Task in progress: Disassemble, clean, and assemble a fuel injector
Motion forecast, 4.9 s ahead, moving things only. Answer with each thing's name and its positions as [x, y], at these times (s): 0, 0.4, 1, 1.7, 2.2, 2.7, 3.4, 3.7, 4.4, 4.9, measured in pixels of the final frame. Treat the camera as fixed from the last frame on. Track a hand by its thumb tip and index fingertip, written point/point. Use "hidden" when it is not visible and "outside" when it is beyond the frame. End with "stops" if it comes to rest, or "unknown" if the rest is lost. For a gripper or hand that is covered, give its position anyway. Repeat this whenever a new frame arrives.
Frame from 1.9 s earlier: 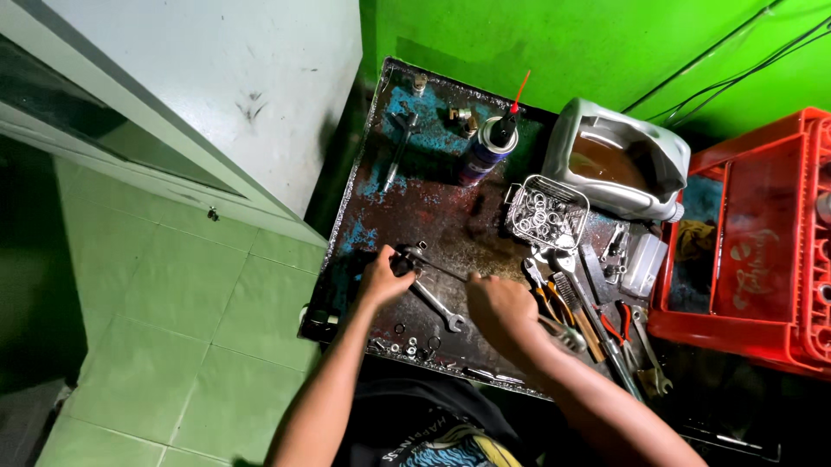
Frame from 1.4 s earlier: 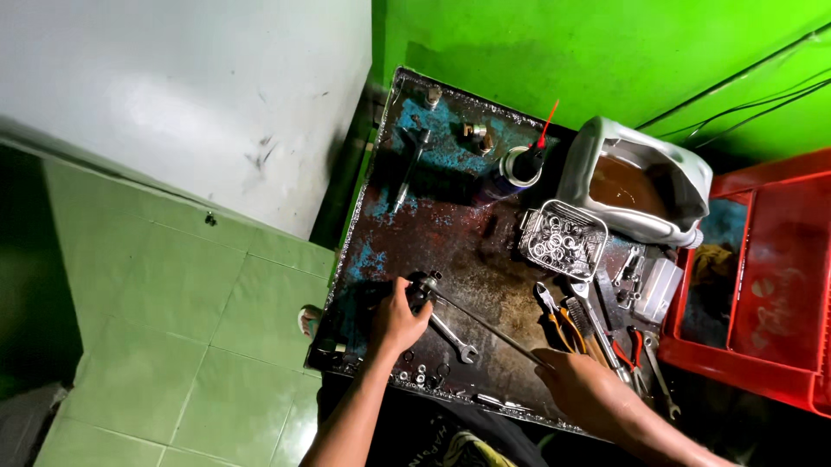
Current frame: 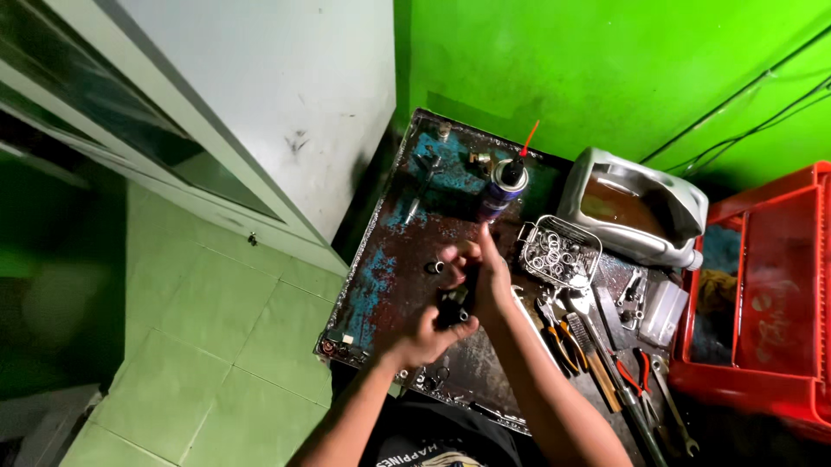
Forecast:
dark fuel injector body: [452, 309] [429, 317] [460, 325] [466, 330] [470, 326] [454, 308] [405, 267] [391, 251] [405, 255] [391, 234]
left hand: [484, 320]/[462, 333] [436, 256]/[453, 296] [446, 290]/[445, 322] [449, 279]/[460, 319] [468, 297]/[464, 282] [449, 300]/[445, 311] [421, 267]/[428, 293] [418, 288]/[410, 288] [418, 282]/[413, 271] [412, 268]/[409, 255]
right hand: [488, 227]/[455, 249] [486, 205]/[461, 263] [515, 229]/[480, 274] [528, 228]/[489, 277] [530, 236]/[492, 260] [504, 225]/[472, 269] [466, 212]/[445, 252] [428, 289]/[426, 266] [430, 294]/[443, 271] [431, 297]/[453, 268]

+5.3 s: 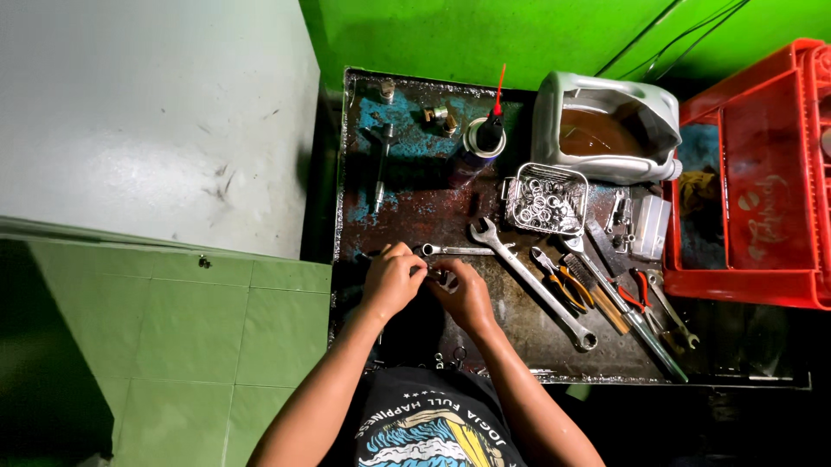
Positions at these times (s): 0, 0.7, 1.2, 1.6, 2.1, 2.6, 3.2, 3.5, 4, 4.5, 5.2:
cylindrical metal injector nozzle cap: [443, 278] [456, 288] [479, 294] [451, 314] [463, 293] hidden hidden hidden hidden [480, 307] [470, 312]
thin injector needle: hidden hidden hidden hidden hidden [441, 280] [455, 308] [451, 310] [446, 315] [510, 269] hidden
left hand: [425, 273]/[422, 269] [407, 267]/[410, 261] [430, 284]/[432, 279] [428, 283]/[426, 282] [433, 291]/[433, 288] [436, 285]/[440, 280] [454, 317]/[455, 310] [453, 319]/[452, 312] [448, 324]/[443, 325] [451, 305]/[450, 312] [479, 329]/[465, 307]
right hand: [428, 286]/[435, 267] [444, 297]/[450, 280] [469, 306]/[480, 285] [441, 322]/[449, 302] [460, 297]/[464, 296] [440, 297]/[449, 289] [458, 324]/[474, 301] [454, 330]/[469, 302] [454, 330]/[459, 308] [529, 247]/[521, 256] [588, 153]/[591, 144]

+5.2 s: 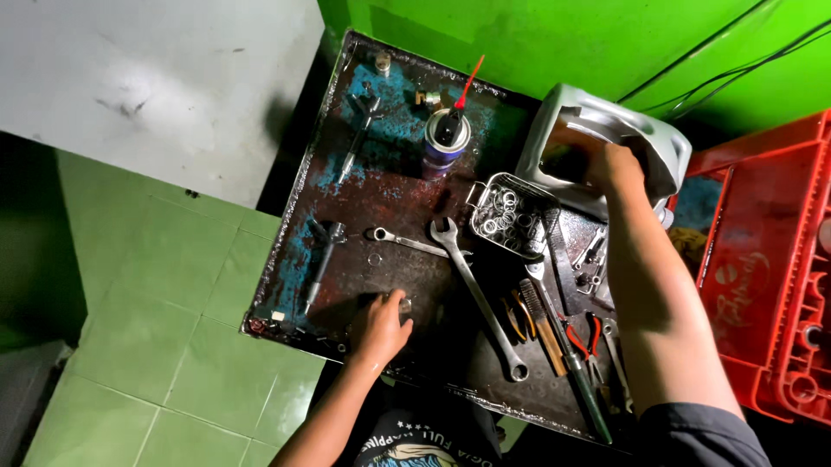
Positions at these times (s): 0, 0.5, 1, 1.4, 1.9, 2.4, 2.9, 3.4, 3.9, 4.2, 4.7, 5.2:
cylindrical metal injector nozzle cap: [405, 307] [407, 303] [432, 311] [456, 317] [472, 312] [472, 328] [374, 293] [324, 225] [345, 208] stops
spray can with red straw: [444, 140] [444, 140] [444, 140] [444, 140] [444, 140] [444, 140] [444, 140] [440, 147] [373, 317] stops
thin injector needle: hidden hidden [556, 238] [474, 325] [456, 317] [435, 307] [413, 297] hidden hidden hidden hidden hidden
left hand: [409, 327]/[402, 301] [416, 316]/[407, 297] [438, 323]/[442, 302] [464, 329]/[466, 308] [478, 326]/[478, 298] [472, 339]/[483, 319] [410, 300]/[407, 306] [352, 219]/[350, 220] [358, 200]/[360, 203] [354, 198]/[356, 202] stops
right hand: [583, 180]/[590, 172] [599, 162]/[609, 153] [567, 229]/[562, 231] [487, 320]/[485, 315] [497, 344]/[504, 345] [502, 339]/[501, 334] [409, 311]/[416, 303] [409, 149]/[454, 112] [351, 327]/[367, 281] [345, 319]/[356, 281] [345, 308]/[356, 270] [349, 314]/[362, 276]

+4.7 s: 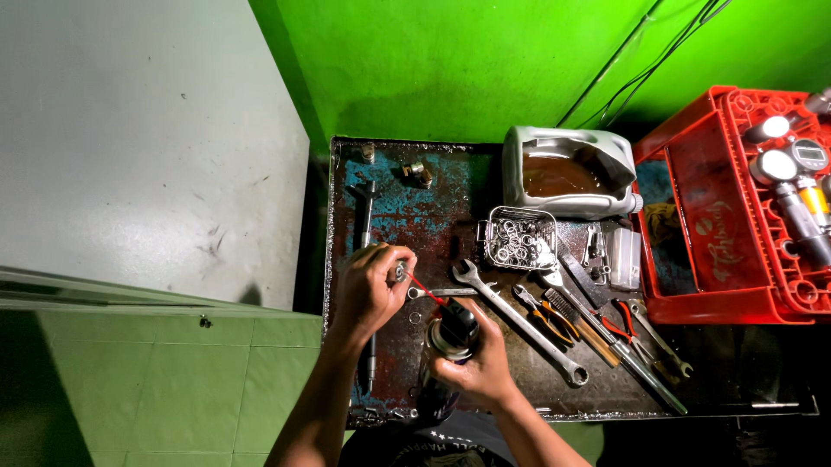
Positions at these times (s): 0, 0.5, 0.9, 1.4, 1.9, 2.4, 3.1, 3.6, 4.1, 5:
cylindrical metal injector nozzle cap: [399, 270] [399, 269] [401, 269] [383, 274] [420, 301] [433, 314] [448, 333] [447, 337] [441, 327] [411, 294]
spray can with red straw: [449, 350] [454, 353] [456, 352] [467, 201] [466, 210] stops
thin injector needle: hidden hidden hidden hidden [451, 294] [463, 315] [474, 325] [478, 332] [467, 334] hidden
left hand: [409, 262]/[410, 263] [408, 261]/[409, 262] [406, 264]/[410, 264] [408, 272]/[408, 272] [444, 302]/[443, 307] [463, 319]/[463, 321] [478, 326]/[476, 329] [476, 332]/[468, 332] [456, 334]/[463, 316] [403, 290]/[402, 279]
right hand: [436, 353]/[434, 318] [441, 357]/[439, 322] [442, 352]/[439, 315] [446, 203]/[470, 169] [449, 303]/[453, 302] [463, 321]/[467, 318] [481, 333]/[481, 328] [485, 330]/[485, 331] [476, 333]/[479, 326] [474, 336]/[473, 327]

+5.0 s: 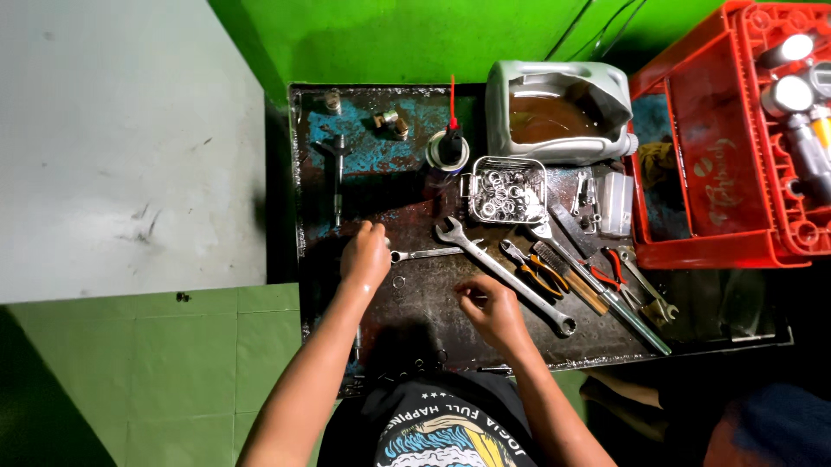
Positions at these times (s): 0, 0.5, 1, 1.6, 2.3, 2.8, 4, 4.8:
left hand: [382, 251]/[380, 239] [416, 266]/[430, 249] [594, 303]/[602, 298] [708, 328]/[698, 304] [703, 330]/[696, 303] stops
right hand: [458, 296]/[457, 287] [472, 297]/[475, 284] [598, 311]/[598, 305] [693, 274]/[692, 271] [684, 279]/[683, 276] [680, 276]/[682, 280] [686, 281]/[682, 277] [689, 277]/[690, 281]

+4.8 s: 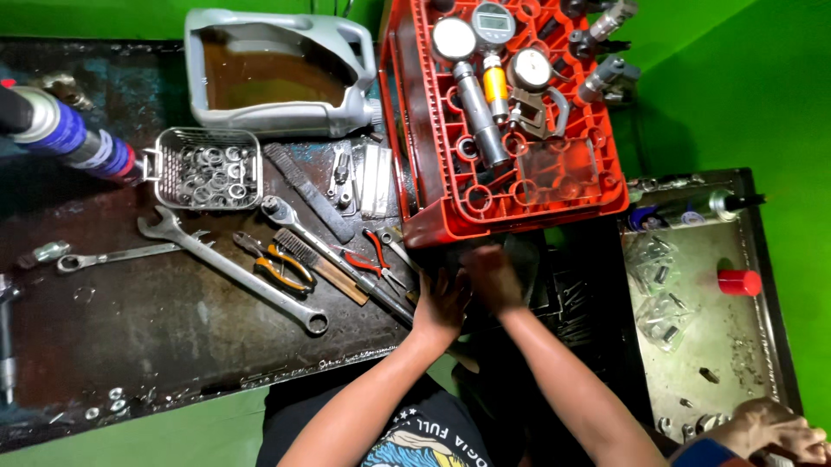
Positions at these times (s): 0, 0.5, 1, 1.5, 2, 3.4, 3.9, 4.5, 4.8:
cylindrical metal injector nozzle cap: [49, 252] [49, 252] [49, 252] [49, 252] [49, 252] hidden [7, 277] [14, 286] [12, 289]
thin injector needle: hidden hidden hidden hidden hidden hidden [31, 282] [35, 280] [69, 280]
left hand: [465, 317]/[470, 288] [463, 317]/[468, 290] [464, 317]/[469, 288] [466, 320]/[470, 290] [352, 348]/[367, 332] [50, 259]/[60, 252] [2, 302]/outside [5, 301]/outside [1, 306]/outside
right hand: [473, 259]/[476, 264] [465, 253]/[473, 256] [485, 251]/[478, 246] [474, 251]/[481, 254] [400, 281]/[391, 276] [144, 251]/[139, 254] [26, 291]/[34, 282] [27, 288]/[47, 271] [63, 286]/[88, 265]

